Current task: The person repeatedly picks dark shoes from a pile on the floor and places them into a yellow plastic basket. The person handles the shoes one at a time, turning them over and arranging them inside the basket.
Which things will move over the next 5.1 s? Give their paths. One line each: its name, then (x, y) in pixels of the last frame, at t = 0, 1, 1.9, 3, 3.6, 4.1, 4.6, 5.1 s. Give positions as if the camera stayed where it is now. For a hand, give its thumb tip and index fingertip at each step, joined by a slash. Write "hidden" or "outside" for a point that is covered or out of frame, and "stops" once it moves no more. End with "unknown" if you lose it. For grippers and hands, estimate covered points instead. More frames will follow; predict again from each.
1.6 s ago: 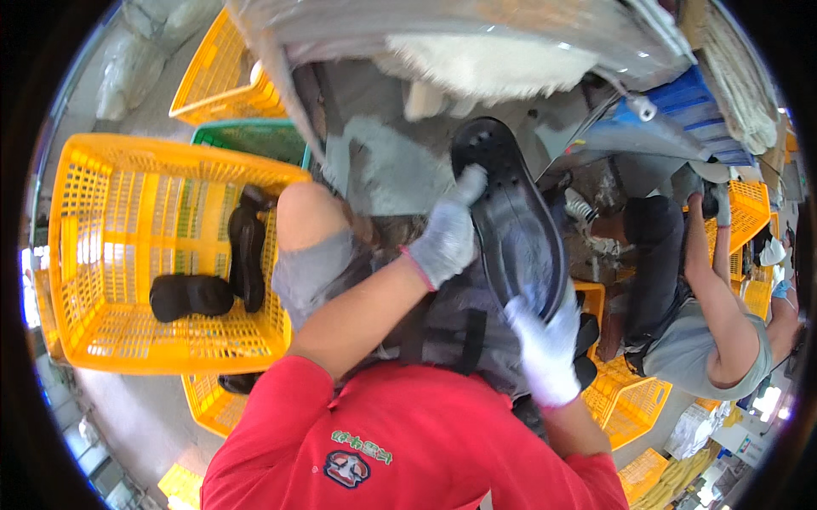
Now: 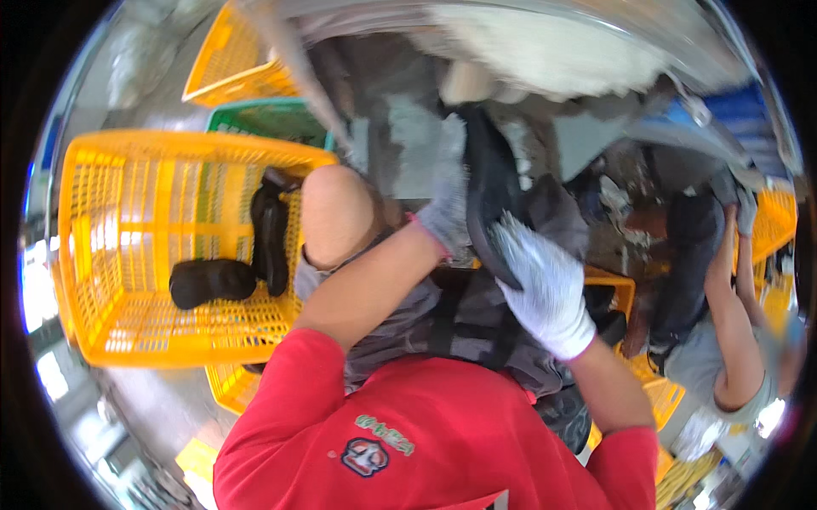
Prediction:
black shoe sole: (492, 191) (488, 181) (537, 194) hidden hidden hidden hidden hidden
black shoe sole: (269, 237) (269, 237) (269, 237) (571, 219) (464, 189) (469, 124) (534, 150) (484, 132)
left hand: (465, 103)/(513, 124) (465, 99)/(505, 116) (497, 147)/(507, 147) (527, 187)/(527, 182) (482, 143)/(481, 137) (482, 119)/(459, 111) (535, 126)/(551, 131) (473, 112)/(484, 111)
right hand: (508, 250)/(501, 207) (471, 245)/(502, 189) (530, 275)/(555, 215) (584, 303)/(603, 270) (521, 124)/(548, 99) (555, 104)/(578, 93) (548, 212)/(546, 181) (465, 138)/(488, 123)

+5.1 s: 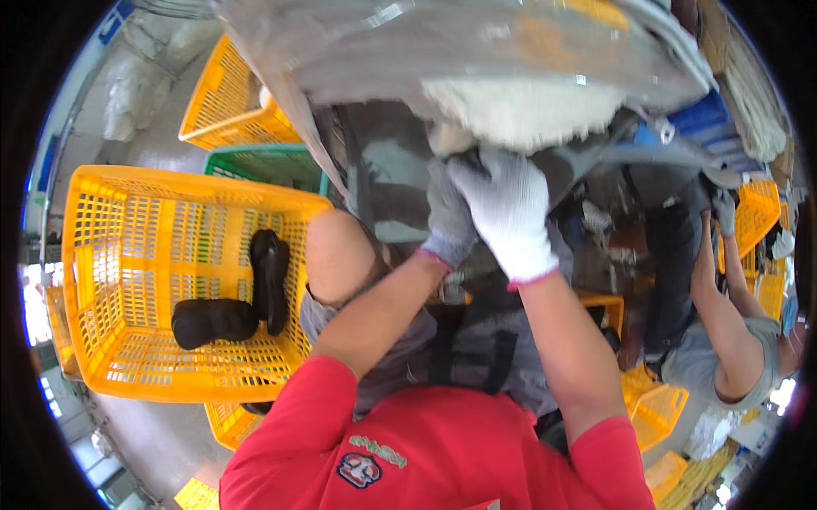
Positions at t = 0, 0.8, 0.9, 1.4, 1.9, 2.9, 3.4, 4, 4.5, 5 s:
black shoe sole: (470, 172) (471, 178) (472, 169) (417, 198) (587, 408) hidden hidden hidden hidden hidden
black shoe sole: (269, 279) (269, 279) (269, 279) hidden hidden (374, 262) (570, 226) (546, 206) (483, 220) (476, 222)
left hand: (459, 155)/(470, 153) (451, 137)/(487, 139) (452, 143)/(481, 139) (448, 149)/(479, 165) (499, 277)/(513, 248) (307, 301)/(330, 290) (534, 164)/(550, 163) (530, 152)/(538, 156) (504, 178)/(485, 160) (459, 156)/(485, 153)
right hand: (454, 183)/(474, 167) (458, 210)/(484, 189) (442, 193)/(472, 165) (466, 274)/(484, 245) (558, 395)/(565, 400) (452, 316)/(441, 270) (577, 275)/(596, 240) (549, 220)/(584, 179) (535, 144)/(540, 134) (489, 271)/(487, 235)

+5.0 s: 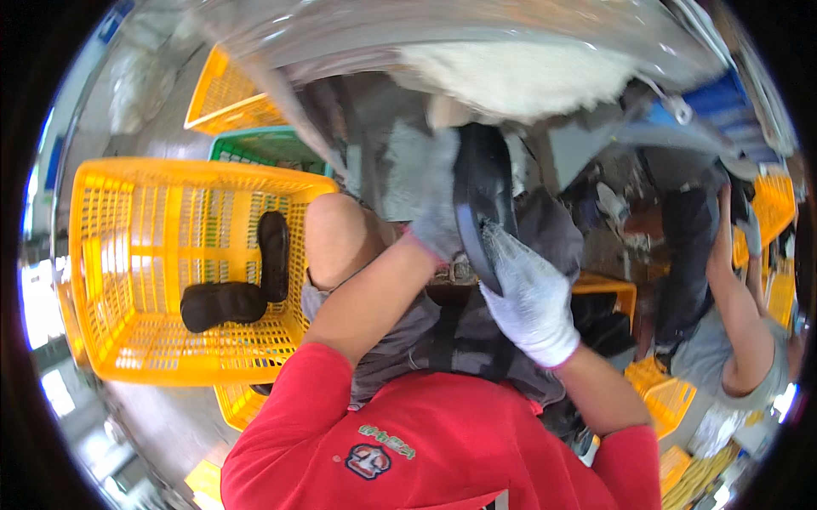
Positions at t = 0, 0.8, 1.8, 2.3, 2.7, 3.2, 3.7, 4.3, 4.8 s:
black shoe sole: (484, 201) (475, 196) (619, 385) hidden hidden hidden hidden hidden hidden
black shoe sole: (222, 306) (222, 306) (222, 306) (222, 306) (261, 274) (255, 306) (562, 246) (489, 156) (525, 120)
left hand: (463, 132)/(492, 129) (472, 123)/(500, 130) (472, 168)/(480, 180) (274, 228)/(250, 222) (250, 257)/(240, 251) (202, 390)/(202, 379) (501, 215)/(496, 206) (466, 159)/(447, 142) (514, 120)/(507, 117)
right hand: (494, 252)/(491, 214) (442, 230)/(452, 175) (624, 393)/(643, 381) (618, 324)/(638, 313) (638, 272)/(645, 255) (406, 294)/(378, 250) (602, 299)/(617, 275) (540, 127)/(539, 135) (553, 137)/(585, 114)

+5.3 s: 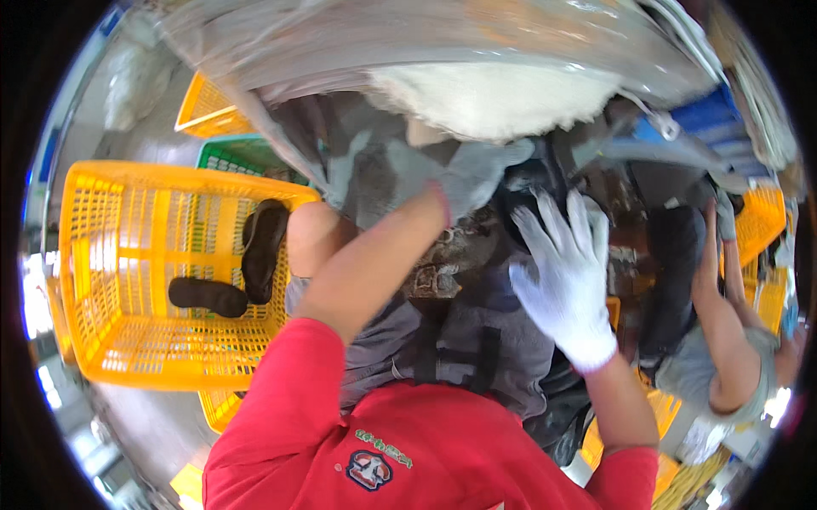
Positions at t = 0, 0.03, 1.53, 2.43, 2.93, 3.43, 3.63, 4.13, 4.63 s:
black shoe sole: (530, 191) (533, 193) (453, 166) (560, 437) hidden hidden hidden hidden hidden
black shoe sole: (263, 250) (263, 250) (263, 250) (261, 246) (260, 243) (232, 251) (509, 238) (455, 199) (459, 141)
left hand: (533, 158)/(531, 147) (530, 164)/(536, 157) (433, 137)/(461, 127) (479, 268)/(497, 258) (260, 227)/(238, 216) (185, 269)/(189, 239) (468, 202)/(476, 192) (448, 168)/(445, 162) (443, 132)/(437, 119)
right hand: (530, 251)/(525, 201) (530, 248)/(523, 201) (430, 179)/(461, 149) (579, 446)/(577, 441) (627, 367)/(636, 360) (488, 322)/(522, 263) (532, 305)/(554, 268) (508, 133)/(508, 135) (511, 136)/(540, 125)

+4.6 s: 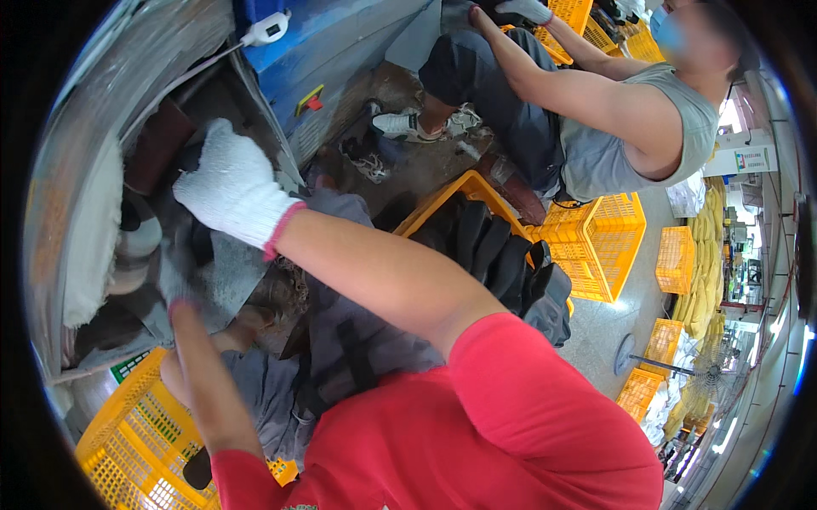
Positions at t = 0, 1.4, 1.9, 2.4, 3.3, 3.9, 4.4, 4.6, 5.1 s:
black shoe sole: (194, 217) (182, 307) (172, 301) (527, 284) hidden hidden hidden hidden hidden
black shoe sole: (201, 407) (201, 407) hidden hidden (193, 398) (309, 229) (248, 257) (267, 172) (273, 216)
left hand: (190, 216)/(186, 206) (201, 222)/(223, 204) (185, 232)/(208, 213) (264, 280)/(271, 251) (186, 410)/(192, 404) (242, 207)/(255, 196) (221, 223)/(222, 214) (205, 170)/(215, 155) (216, 192)/(225, 184)
right hand: (199, 186)/(220, 145) (193, 312)/(184, 278) (167, 304)/(182, 267) (541, 287)/(552, 257) (312, 276)/(305, 242) (326, 301)/(338, 233) (193, 208)/(203, 183) (240, 220)/(240, 134) (215, 236)/(198, 188)

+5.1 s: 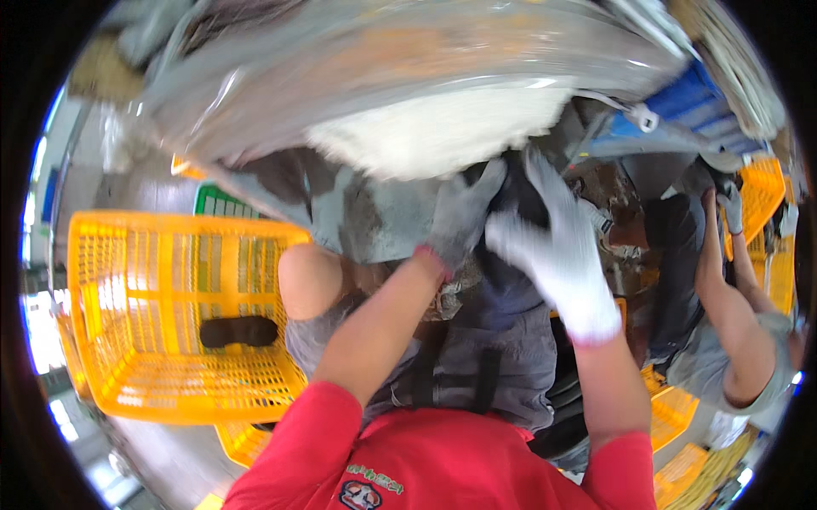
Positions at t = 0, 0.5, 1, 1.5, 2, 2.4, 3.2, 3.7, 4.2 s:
black shoe sole: (513, 229) (422, 229) (407, 234) (426, 214) (561, 280) (612, 495) hidden hidden hidden
black shoe sole: (239, 331) (239, 331) (239, 331) (239, 331) (239, 331) (239, 331) (239, 331) (243, 330) (221, 309)
left hand: (485, 169)/(486, 166) (417, 171)/(448, 165) (403, 147)/(454, 153) (426, 161)/(469, 177) (437, 182)/(456, 207) (439, 201)/(440, 217) (314, 271)/(316, 244) (227, 322)/(228, 350) (206, 302)/(218, 289)
right hand: (503, 218)/(509, 166) (451, 271)/(451, 239) (407, 270)/(419, 194) (432, 252)/(450, 213) (498, 304)/(528, 269) (621, 498)/(629, 495) (573, 456)/(577, 445) (662, 344)/(668, 330) (411, 363)/(388, 339)

